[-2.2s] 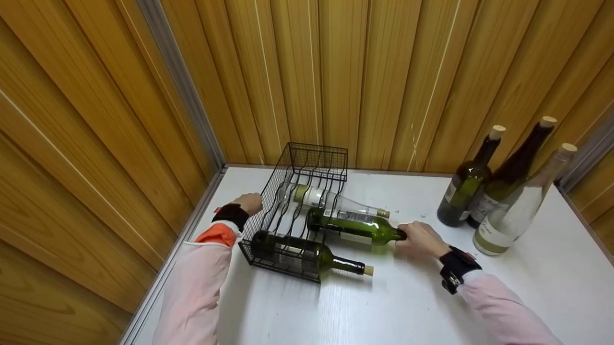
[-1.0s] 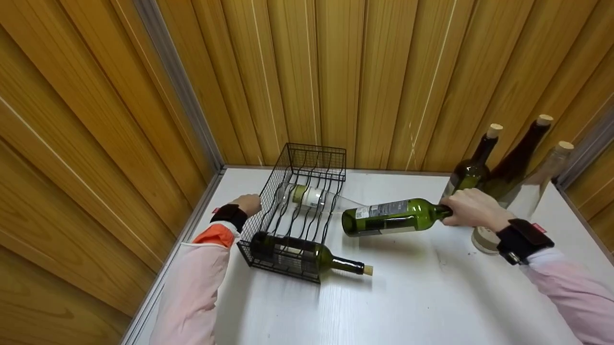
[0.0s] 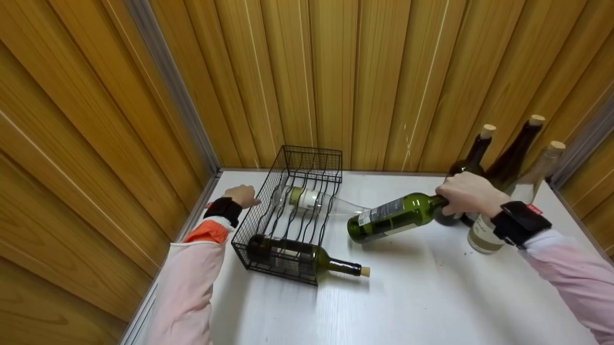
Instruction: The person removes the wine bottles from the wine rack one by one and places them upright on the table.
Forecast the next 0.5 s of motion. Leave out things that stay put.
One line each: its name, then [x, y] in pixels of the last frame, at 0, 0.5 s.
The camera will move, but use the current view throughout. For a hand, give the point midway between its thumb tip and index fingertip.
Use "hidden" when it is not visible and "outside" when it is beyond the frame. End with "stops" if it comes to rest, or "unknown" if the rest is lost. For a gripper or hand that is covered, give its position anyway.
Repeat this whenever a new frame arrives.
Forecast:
left hand: [260, 202] [327, 192]

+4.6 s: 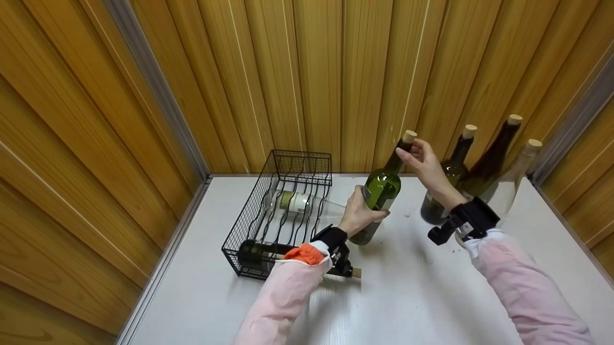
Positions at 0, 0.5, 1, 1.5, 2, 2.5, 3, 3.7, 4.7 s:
green wine bottle: [380, 195] [384, 199] [386, 202] [387, 203] [398, 203] [421, 205] [446, 206] [453, 206] [455, 205]
left hand: [384, 205] [391, 210] [392, 212] [395, 213] [393, 210] [389, 209] [376, 213] [374, 215] [376, 225]
right hand: [412, 148] [393, 153] [390, 159] [394, 162] [406, 161] [433, 162] [458, 165] [464, 167] [466, 166]

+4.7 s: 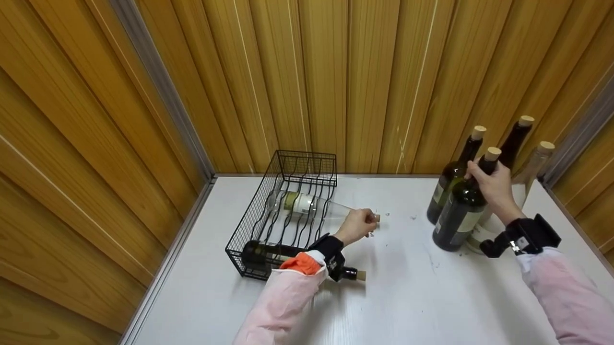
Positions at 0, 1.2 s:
left hand: [381, 227] [342, 193]
right hand: [475, 169] [423, 168]

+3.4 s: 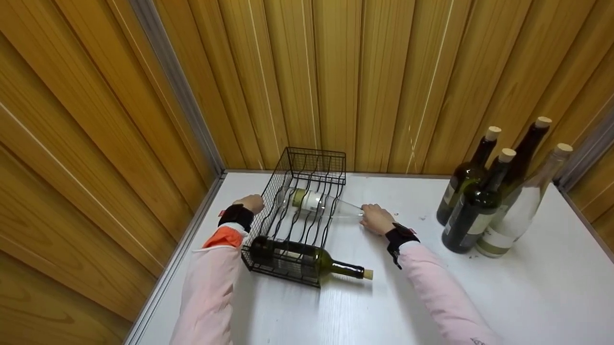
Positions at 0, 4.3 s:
clear glass wine bottle: [321, 203] [392, 210]
right hand: [368, 220] [451, 178]

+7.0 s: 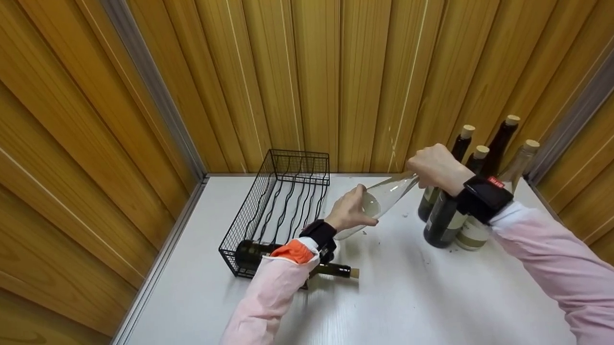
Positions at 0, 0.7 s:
right hand: [425, 181] [394, 151]

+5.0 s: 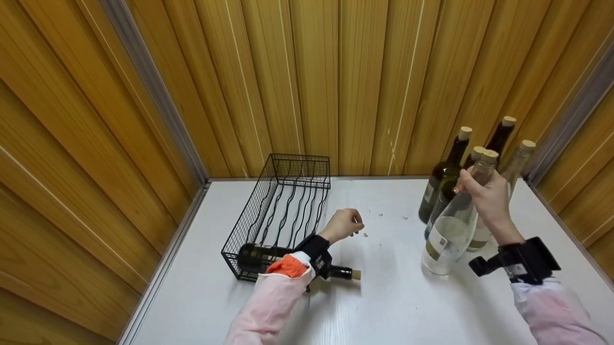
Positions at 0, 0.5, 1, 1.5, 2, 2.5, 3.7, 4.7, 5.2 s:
clear glass wine bottle: [456, 223] [484, 229] [500, 230] stops
left hand: [367, 228] [366, 229] [365, 229] [365, 228] [366, 227] [361, 218] [250, 203] [247, 233] [245, 234]
right hand: [468, 178] [503, 185] [521, 188] [524, 189] [523, 189] [561, 167] [378, 222] [336, 260] [327, 274]

